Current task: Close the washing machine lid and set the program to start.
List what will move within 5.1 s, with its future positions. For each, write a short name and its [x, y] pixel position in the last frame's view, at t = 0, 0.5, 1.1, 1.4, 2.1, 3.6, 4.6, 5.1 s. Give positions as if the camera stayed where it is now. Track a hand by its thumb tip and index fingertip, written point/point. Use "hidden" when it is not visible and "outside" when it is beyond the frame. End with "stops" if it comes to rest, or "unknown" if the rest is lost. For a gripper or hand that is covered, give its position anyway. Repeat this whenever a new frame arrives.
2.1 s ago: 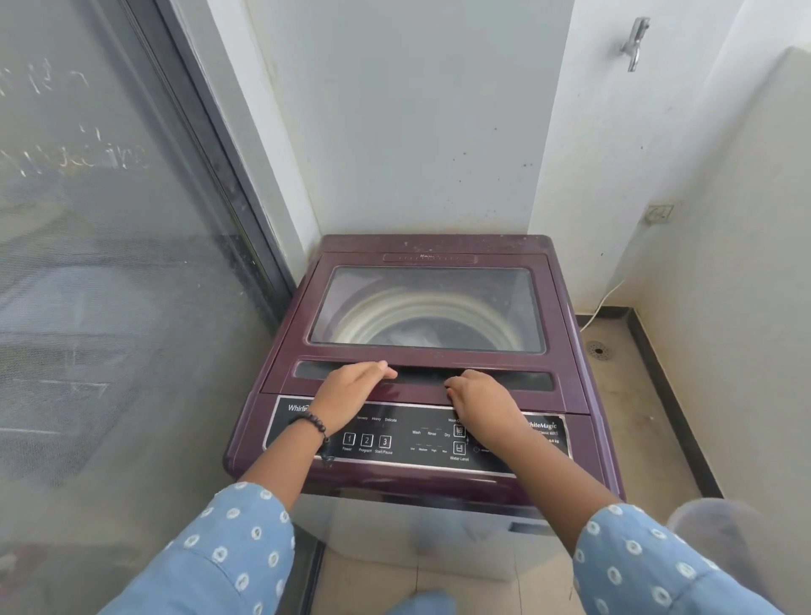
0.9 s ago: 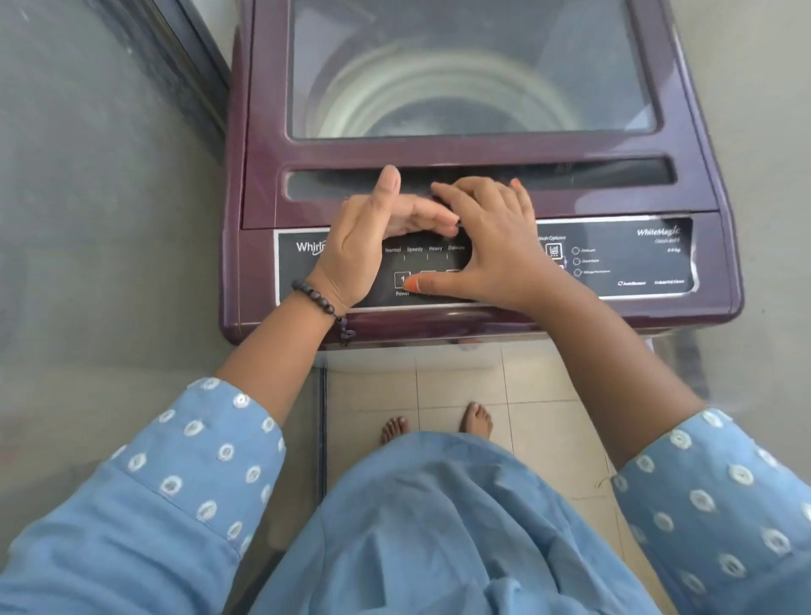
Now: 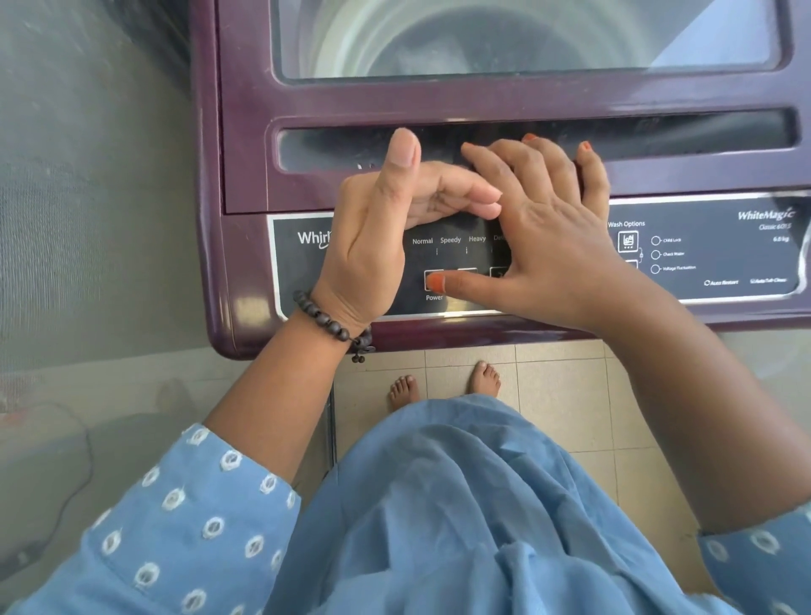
left hand: [387, 147]/[490, 188] [388, 148]/[487, 189] [388, 141]/[488, 179] [388, 140]/[490, 177] [394, 132]/[493, 171] [396, 126]/[489, 171] [401, 134]/[494, 175] [406, 147]/[498, 190]
right hand: [433, 270]/[469, 148] [432, 268]/[466, 149] [435, 258]/[468, 143] [433, 259]/[467, 143] [434, 250]/[473, 137] [466, 256]/[467, 121] [464, 261]/[468, 131] [466, 272]/[472, 141]

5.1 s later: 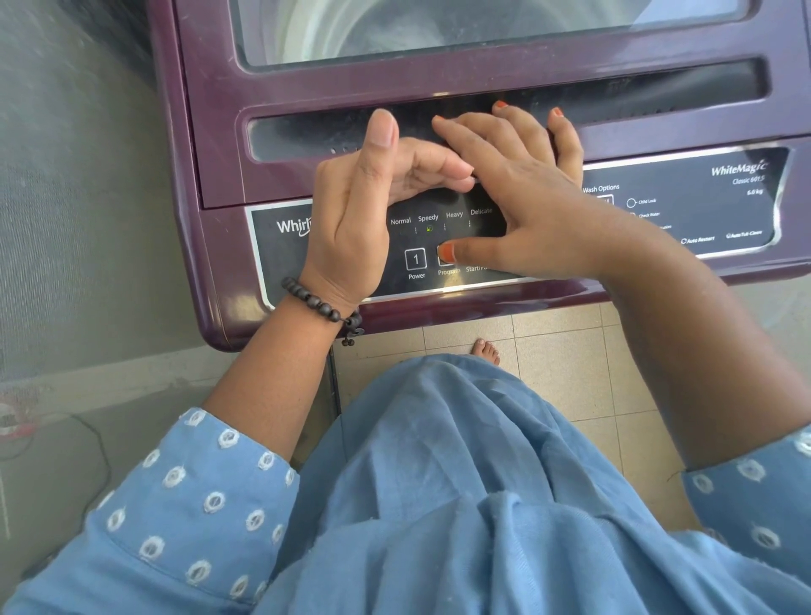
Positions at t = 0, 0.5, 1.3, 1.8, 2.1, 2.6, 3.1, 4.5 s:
left hand: [366, 130]/[461, 167] [376, 144]/[468, 181] [366, 130]/[455, 168] [364, 113]/[457, 163] [372, 108]/[463, 159] [463, 54]/[536, 119] [544, 29]/[599, 104] [565, 28]/[616, 112]
right hand: [437, 250]/[436, 119] [436, 308]/[438, 132] [426, 286]/[433, 117] [419, 280]/[432, 111] [429, 275]/[436, 108] [586, 194]/[569, 93] [586, 176]/[564, 102] [579, 192]/[563, 116]

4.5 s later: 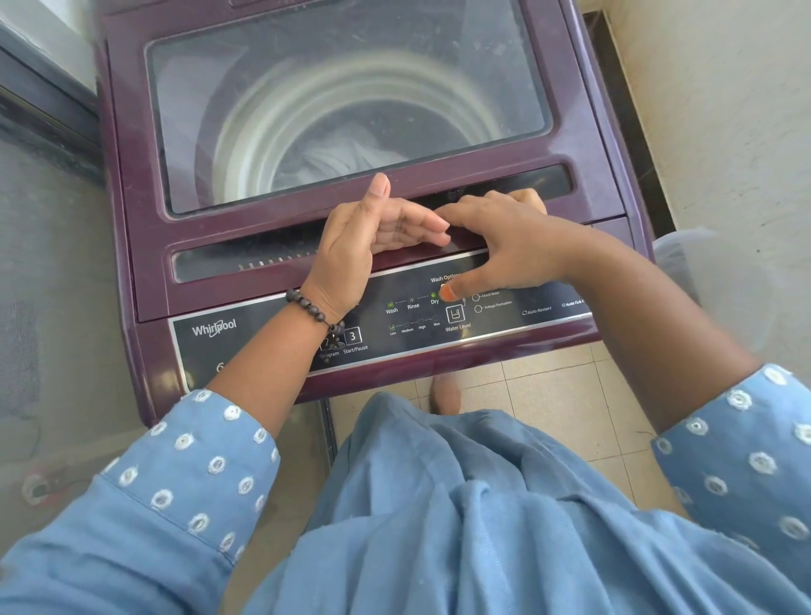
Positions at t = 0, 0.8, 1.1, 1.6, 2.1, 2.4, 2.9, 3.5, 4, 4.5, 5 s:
left hand: [376, 179]/[442, 227] [337, 219]/[407, 256] [291, 243]/[361, 277] [264, 248]/[341, 281] [265, 253]/[339, 279] [267, 253]/[338, 277] [266, 260]/[338, 283] [264, 252]/[340, 280] [267, 255]/[341, 278] [267, 254]/[342, 278] [271, 248]/[341, 277]
right hand: [434, 287]/[424, 222] [400, 310]/[387, 225] [356, 327]/[346, 233] [336, 340]/[319, 241] [335, 340]/[311, 248] [335, 340]/[311, 248] [336, 343]/[313, 252] [328, 331]/[314, 247] [331, 333]/[313, 248] [326, 323]/[315, 249] [324, 315]/[318, 243]

